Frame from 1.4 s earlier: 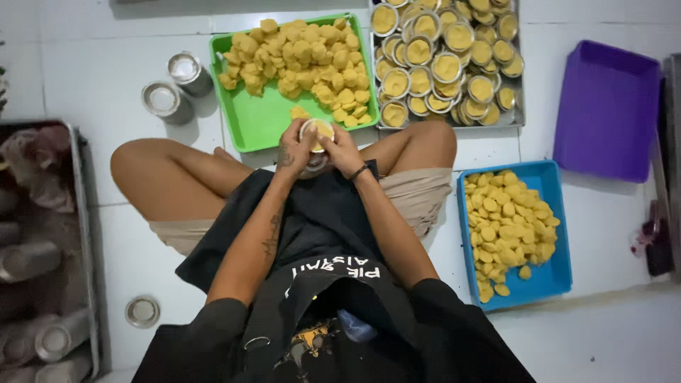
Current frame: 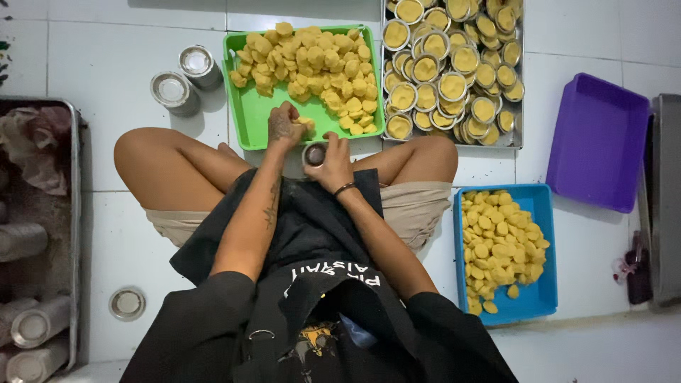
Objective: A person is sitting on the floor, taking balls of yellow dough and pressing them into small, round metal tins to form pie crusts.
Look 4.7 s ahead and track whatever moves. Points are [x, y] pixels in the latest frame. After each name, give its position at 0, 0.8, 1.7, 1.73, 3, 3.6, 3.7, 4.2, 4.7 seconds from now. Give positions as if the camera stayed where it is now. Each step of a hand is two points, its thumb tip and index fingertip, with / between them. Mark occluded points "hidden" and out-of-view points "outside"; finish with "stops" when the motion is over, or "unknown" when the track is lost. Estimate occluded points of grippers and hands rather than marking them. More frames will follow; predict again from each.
small round metal pie tin: [315, 155] [350, 127] [355, 124] [354, 124] [325, 137] [463, 10] hidden hidden hidden
yellow dough ball: [303, 123] [300, 120] [308, 117] [307, 117] [327, 135] [463, 10] hidden hidden hidden
yellow dough ball: hidden hidden hidden hidden hidden [335, 126] [335, 126] [323, 116] [310, 106]
left hand: [306, 128]/[296, 117] [322, 125]/[312, 108] [318, 123]/[306, 111] [317, 123]/[306, 111] [319, 125]/[316, 132] [324, 126]/[323, 135] [323, 125]/[320, 127] [332, 130]/[333, 121] [305, 103]/[306, 95]
right hand: [302, 166]/[324, 137] [334, 125]/[344, 123] [341, 122]/[350, 123] [340, 121]/[348, 122] [325, 139]/[323, 141] [428, 57]/[411, 55] [391, 89]/[385, 96] [314, 165]/[327, 150] [310, 168]/[325, 146]

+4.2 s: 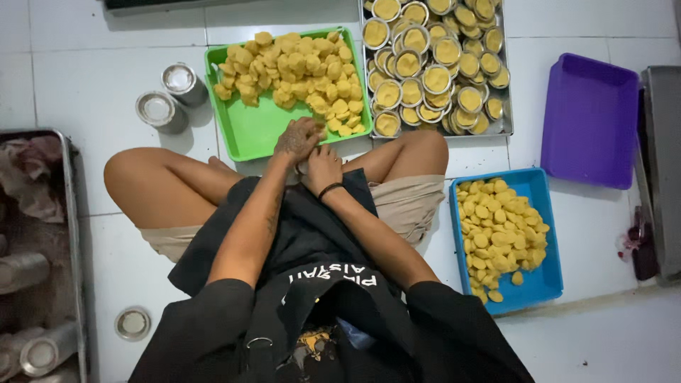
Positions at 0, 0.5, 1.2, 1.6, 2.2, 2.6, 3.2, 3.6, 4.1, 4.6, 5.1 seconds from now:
small round metal pie tin: [306, 167] [308, 164] [328, 142] [317, 136] [317, 137] [324, 133] [464, 4] hidden hidden hidden hidden
small round metal pie tin: hidden hidden [310, 165] [310, 165] [310, 165] [310, 165] [310, 165] [310, 165] [308, 158] [329, 137] [329, 135]
yellow dough ball: [308, 124] [294, 115] [289, 117] [314, 135] [318, 135] [325, 132] [464, 4] hidden hidden hidden hidden
yellow dough ball: hidden hidden hidden hidden hidden hidden hidden [299, 125] [302, 118] [308, 115] [329, 134]
left hand: [320, 136]/[320, 127] [289, 113]/[290, 104] [295, 118]/[290, 110] [328, 138]/[320, 126] [320, 132]/[312, 133] [321, 134]/[317, 137] [329, 140]/[323, 139] [303, 126]/[297, 115] [303, 116]/[296, 108] [308, 117]/[302, 107] [330, 146]/[322, 119]
right hand: [305, 172]/[317, 157] [301, 176]/[314, 153] [322, 140]/[330, 136] [320, 129]/[316, 136] [320, 138]/[316, 127] [325, 143]/[322, 131] [368, 98]/[366, 94] [306, 176]/[319, 153] [300, 172]/[316, 148] [332, 131]/[332, 133] [328, 126]/[333, 134]

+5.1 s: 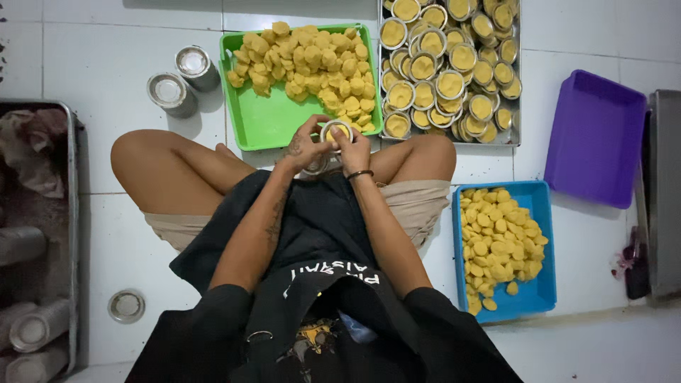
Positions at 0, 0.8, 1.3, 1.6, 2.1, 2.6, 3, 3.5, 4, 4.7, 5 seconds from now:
small round metal pie tin: [336, 135] [352, 120] hidden hidden hidden hidden hidden hidden hidden hidden hidden
yellow dough ball: [336, 134] [352, 120] hidden hidden hidden hidden hidden hidden hidden hidden hidden
left hand: [337, 146]/[331, 118] [314, 113]/[319, 120] [301, 110]/[311, 120] [304, 112]/[310, 122] [302, 115]/[304, 127] [303, 119]/[308, 126] [300, 118]/[308, 123] [289, 119]/[291, 99] [308, 126]/[298, 113] [300, 115]/[294, 107] [301, 117]/[293, 108]
right hand: [336, 125]/[340, 134] [357, 121]/[357, 125] [347, 111]/[347, 111] [339, 104]/[344, 95] [300, 88]/[293, 32] [309, 78]/[295, 44] [299, 109]/[289, 88] [330, 121]/[349, 112] [345, 116]/[356, 119] [309, 164]/[327, 150] [311, 162]/[323, 151]

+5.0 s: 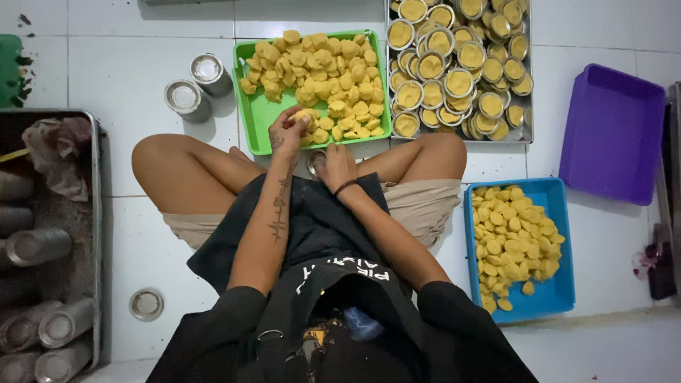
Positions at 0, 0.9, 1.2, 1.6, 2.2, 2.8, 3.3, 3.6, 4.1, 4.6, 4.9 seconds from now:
small round metal pie tin: [319, 163] [338, 137] [340, 133] [367, 118] hidden hidden hidden hidden hidden hidden hidden
yellow dough ball: [303, 117] [337, 134] [342, 133] [370, 118] hidden hidden hidden hidden hidden hidden hidden
left hand: [308, 118]/[300, 109] [341, 141]/[336, 133] [338, 128]/[337, 128] [333, 124]/[331, 127] [324, 134]/[328, 112] [330, 133]/[337, 112] [322, 131]/[324, 126] [301, 115]/[296, 116] [294, 114]/[294, 100] [308, 114]/[303, 107] [310, 114]/[304, 108]
right hand: [319, 162]/[331, 151] [342, 128]/[338, 145] [344, 128]/[341, 135] [375, 113]/[372, 132] [329, 164]/[347, 159] [322, 177]/[334, 150] [320, 175]/[332, 152] [321, 170]/[334, 146] [315, 175]/[327, 148] stops

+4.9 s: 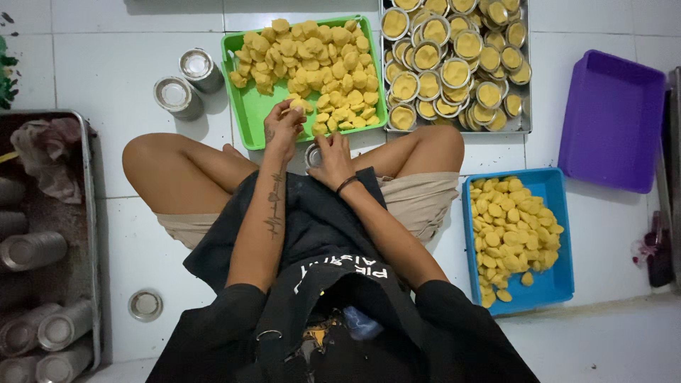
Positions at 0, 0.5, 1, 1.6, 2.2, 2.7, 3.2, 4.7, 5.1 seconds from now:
right hand: [309, 172]/[317, 144] [310, 170]/[319, 133] [308, 165]/[319, 137] [311, 159]/[328, 137] [310, 167]/[325, 139] [313, 161]/[325, 154] [315, 166]/[329, 145] [329, 152]/[347, 137] [323, 161]/[343, 146]

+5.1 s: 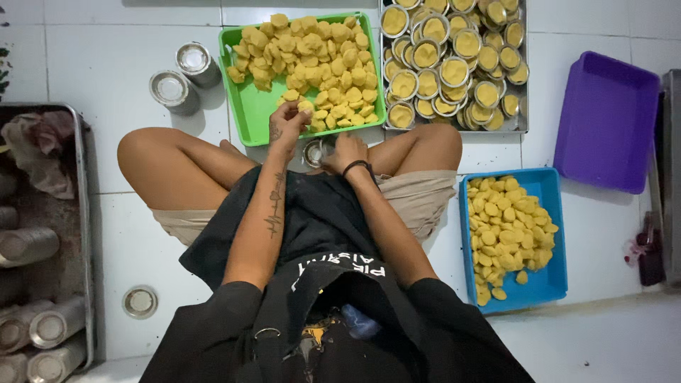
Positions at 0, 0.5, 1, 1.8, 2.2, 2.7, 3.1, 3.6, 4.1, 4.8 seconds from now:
small round metal pie tin: [316, 153] [314, 153] [309, 157] [305, 158] [307, 157] [306, 155] [310, 152] [315, 149] [326, 126] [317, 124]
yellow dough ball: [305, 106] [305, 105] [310, 107] [302, 102] [304, 103] [304, 103] [304, 103] [298, 101] [325, 125] [317, 124]
left hand: [309, 110]/[303, 103] [308, 108]/[304, 103] [314, 111]/[307, 104] [305, 105]/[302, 102] [307, 106]/[303, 103] [308, 106]/[304, 103] [306, 109]/[300, 102] [301, 107]/[296, 101] [326, 129]/[318, 123] [314, 119]/[314, 116]
right hand: [322, 157]/[342, 142] [311, 152]/[327, 137] [305, 160]/[314, 142] [299, 167]/[306, 136] [307, 162]/[311, 135] [304, 159]/[311, 141] [304, 163]/[309, 138] [320, 146]/[319, 142] [326, 122]/[329, 128] [329, 125]/[322, 131]

